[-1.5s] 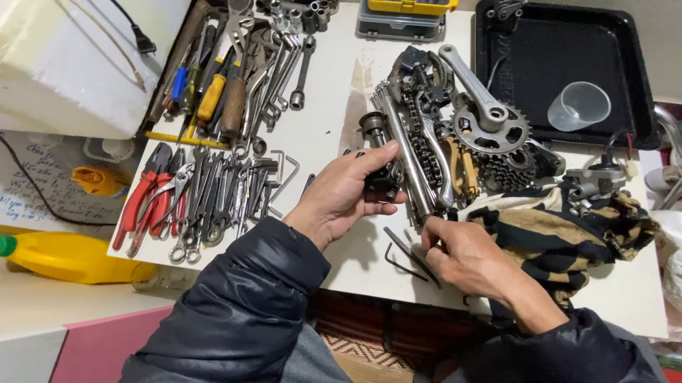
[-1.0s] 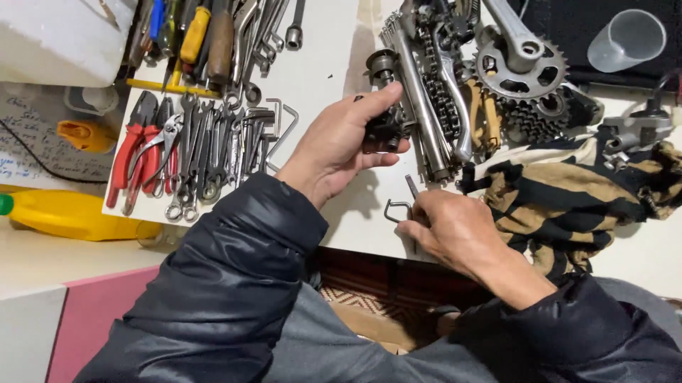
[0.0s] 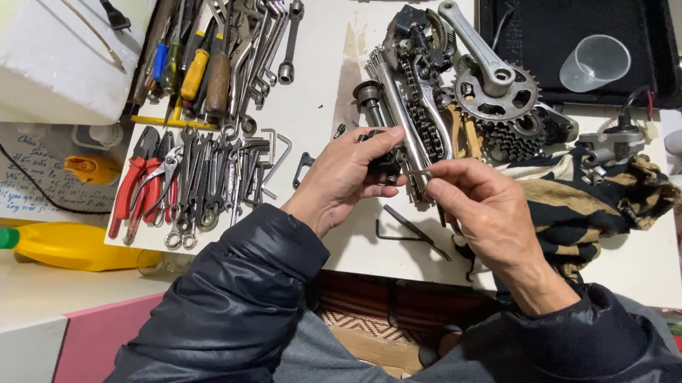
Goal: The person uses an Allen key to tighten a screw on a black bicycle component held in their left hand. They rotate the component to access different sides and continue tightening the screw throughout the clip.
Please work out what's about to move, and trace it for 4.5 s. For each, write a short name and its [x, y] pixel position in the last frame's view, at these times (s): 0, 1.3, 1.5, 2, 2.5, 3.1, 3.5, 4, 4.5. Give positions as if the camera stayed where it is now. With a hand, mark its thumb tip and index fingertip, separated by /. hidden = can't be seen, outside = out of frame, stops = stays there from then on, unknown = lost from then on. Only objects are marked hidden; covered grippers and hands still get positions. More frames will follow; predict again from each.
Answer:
black bicycle brake caliper: [384, 165] [389, 169] [390, 168] [389, 174] [390, 173] [401, 166] [400, 165] [402, 167] [411, 171]
steel Allen key: [437, 191] [428, 187] [427, 188] [435, 183] [452, 186] [450, 193] stops
left hand: [403, 130]/[399, 139] [418, 151]/[401, 150] [417, 149]/[401, 146] [413, 137]/[404, 154] [403, 148]/[397, 144] [426, 176]/[409, 139] [426, 175]/[409, 140] [427, 183]/[409, 139] [436, 206]/[419, 140]
right hand: [429, 184]/[427, 166] [436, 187]/[425, 183] [434, 186]/[426, 185] [439, 177]/[431, 174] [452, 173]/[442, 168] [445, 178]/[437, 173] stops

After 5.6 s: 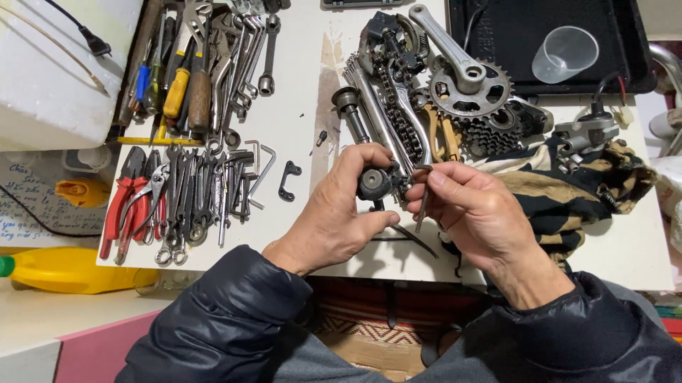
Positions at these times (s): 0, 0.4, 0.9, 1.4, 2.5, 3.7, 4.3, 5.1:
black bicycle brake caliper: [378, 183] [378, 186] [374, 184] [379, 188] [377, 190] [343, 178] [331, 181] [340, 193]
steel Allen key: [426, 191] [426, 193] [423, 194] [423, 194] [421, 196] [419, 194] [393, 220] hidden
left hand: [397, 217]/[386, 164] [397, 220]/[381, 168] [396, 218]/[379, 165] [392, 216]/[377, 166] [397, 214]/[384, 173] [355, 206]/[346, 164] [347, 215]/[338, 177] [330, 199]/[321, 154]
right hand: [433, 175]/[416, 174] [433, 176]/[416, 174] [431, 176]/[413, 174] [428, 176]/[413, 173] [424, 178]/[410, 174] [420, 183]/[414, 177] [400, 225]/[403, 226] [397, 231]/[405, 226]

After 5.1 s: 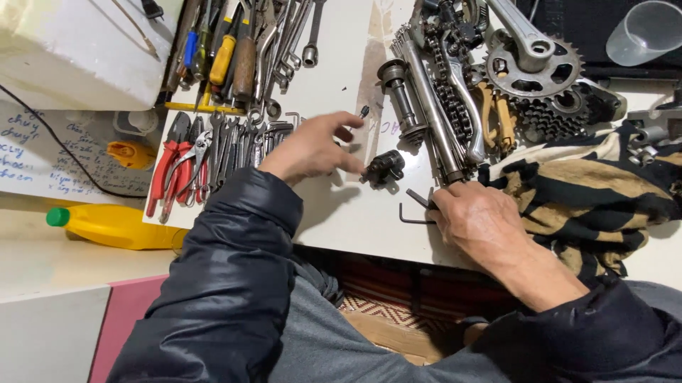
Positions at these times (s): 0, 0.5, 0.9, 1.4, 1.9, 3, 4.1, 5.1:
black bicycle brake caliper: [384, 170] [384, 170] [384, 170] [384, 170] [384, 170] [374, 179] [394, 170] [396, 177]
black curved mounting bracket: hidden [329, 147] [362, 133] [416, 161] [359, 129] [323, 150] [324, 161] [311, 174]
left hand: [372, 173]/[365, 128] [319, 154]/[315, 145] [358, 145]/[357, 137] [407, 171]/[415, 156] [377, 131]/[379, 114] [370, 139]/[376, 128] [373, 151]/[386, 137] [373, 164]/[386, 146]
right hand: [436, 213]/[445, 209] [430, 214]/[434, 205] [420, 189]/[425, 176] [435, 172]/[433, 157] [391, 179]/[406, 154] [381, 198]/[387, 142] [400, 182]/[407, 130] [409, 180]/[402, 140]

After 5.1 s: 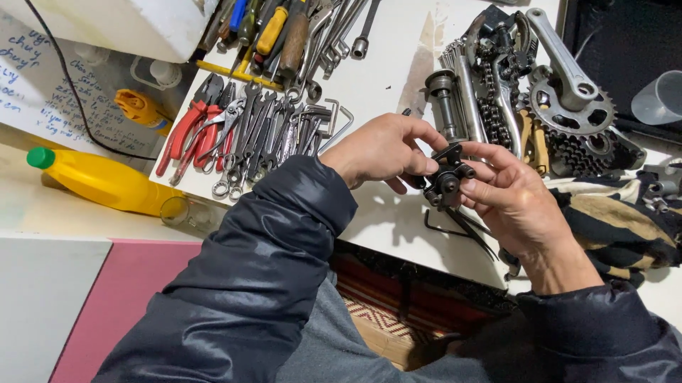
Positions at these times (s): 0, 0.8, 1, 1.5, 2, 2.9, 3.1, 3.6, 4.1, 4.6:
black bicycle brake caliper: [448, 182] [447, 178] [450, 176] [451, 177] [452, 177] [450, 177] [449, 176] [451, 173] [444, 152] [444, 145]
black curved mounting bracket: [442, 156] [444, 152] [446, 149] [445, 151] [444, 152] [449, 153] [447, 153] [448, 151] [440, 135] [437, 131]
left hand: [436, 164]/[446, 150] [439, 158]/[446, 149] [440, 157]/[447, 147] [436, 157]/[447, 148] [458, 189]/[449, 157] [460, 192]/[459, 167] [456, 194]/[459, 165] [462, 186]/[462, 161] [457, 184]/[455, 144] [445, 176]/[446, 132]
right hand: [463, 187]/[458, 147] [465, 186]/[463, 151] [465, 185]/[466, 149] [466, 185]/[466, 148] [465, 185]/[466, 150] [464, 186]/[466, 150] [464, 184]/[465, 148] [465, 180]/[467, 149] [473, 188]/[472, 176] [473, 223]/[478, 215]

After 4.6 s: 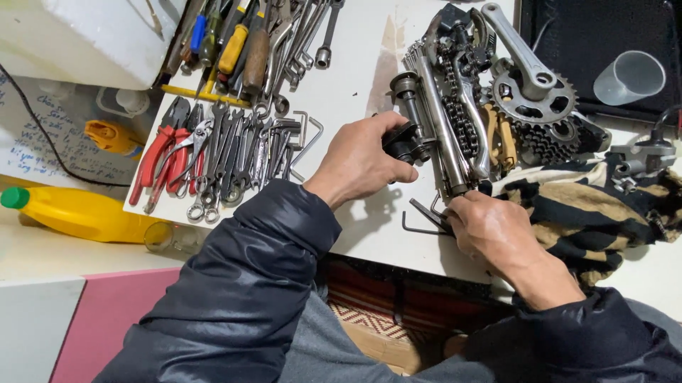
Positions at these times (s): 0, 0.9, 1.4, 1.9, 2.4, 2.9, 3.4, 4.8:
black bicycle brake caliper: [406, 147] [413, 141] [413, 139] [418, 141] [416, 141] [411, 142] [408, 140] [416, 140]
steel Allen key: [436, 206] [456, 193] [477, 165] [484, 157] [462, 159] [450, 159] stops
left hand: [410, 177]/[408, 133] [410, 167]/[412, 124] [424, 164]/[411, 118] [429, 165]/[411, 118] [427, 165]/[407, 126] [423, 166]/[402, 121] [408, 163]/[400, 135] [412, 161]/[414, 125]
right hand: [450, 220]/[454, 210] [461, 209]/[453, 158] [484, 172]/[503, 135] [495, 169]/[519, 139] [485, 180]/[481, 159] [480, 181]/[458, 169] [465, 183]/[448, 170] [463, 181]/[454, 169]

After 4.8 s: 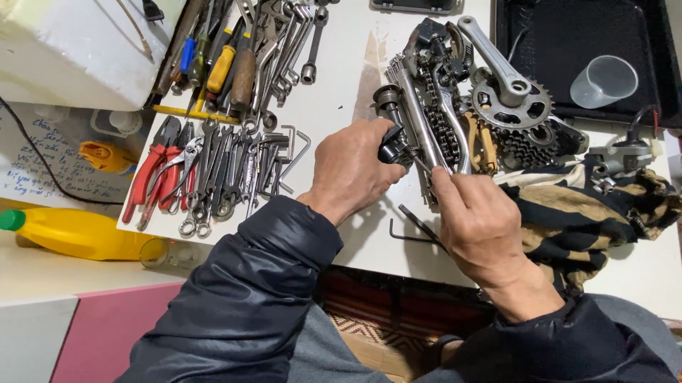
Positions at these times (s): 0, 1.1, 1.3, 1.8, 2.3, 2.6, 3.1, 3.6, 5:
steel Allen key: [426, 168] [424, 171] [437, 186] [438, 179] [433, 173] [437, 177] [442, 172] [437, 173] [438, 177]
right hand: [442, 186]/[433, 175] [426, 205]/[424, 179] [461, 179]/[448, 172] [436, 194]/[436, 168] [443, 186]/[431, 178] [452, 184]/[424, 184] [456, 182]/[433, 178] [446, 187]/[435, 181] [450, 186]/[430, 185]

